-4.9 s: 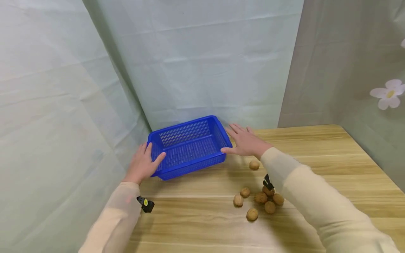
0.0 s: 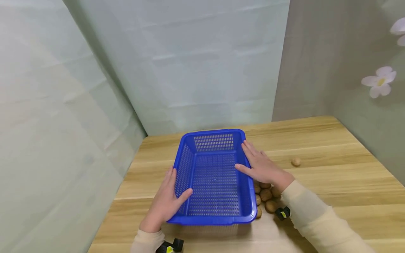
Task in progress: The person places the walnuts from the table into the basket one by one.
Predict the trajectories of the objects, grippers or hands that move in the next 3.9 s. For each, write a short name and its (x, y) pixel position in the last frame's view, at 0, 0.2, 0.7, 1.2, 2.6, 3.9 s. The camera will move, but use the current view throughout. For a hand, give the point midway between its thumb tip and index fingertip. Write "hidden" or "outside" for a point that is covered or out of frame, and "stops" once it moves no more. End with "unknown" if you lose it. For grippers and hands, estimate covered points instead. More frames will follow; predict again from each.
small light brown walnut: hidden hidden (261, 162) (261, 162) (262, 159) (209, 127)

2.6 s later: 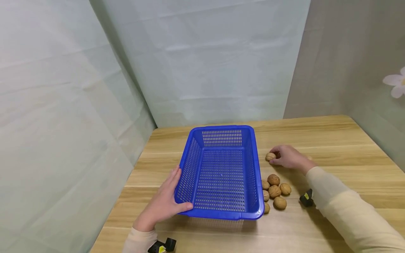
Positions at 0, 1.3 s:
small light brown walnut: (271, 157) (218, 121)
right hand: (264, 158) (211, 122)

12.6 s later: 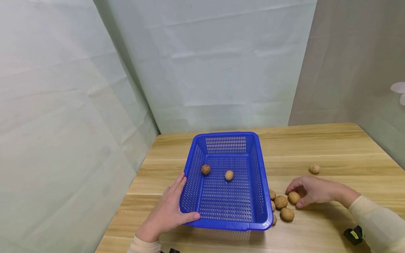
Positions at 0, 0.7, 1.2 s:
golden brown walnut: (294, 198) (287, 171) (254, 155)
right hand: (286, 200) (277, 174) (246, 159)

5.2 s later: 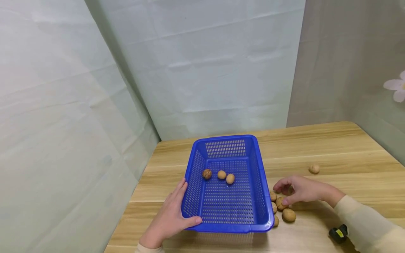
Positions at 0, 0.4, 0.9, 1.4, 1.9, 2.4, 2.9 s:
large wrinkled walnut: (282, 203) (282, 195) (281, 188) (282, 188) (281, 178) (275, 164) (251, 149)
right hand: (273, 198) (275, 194) (278, 188) (274, 190) (272, 180) (266, 166) (244, 153)

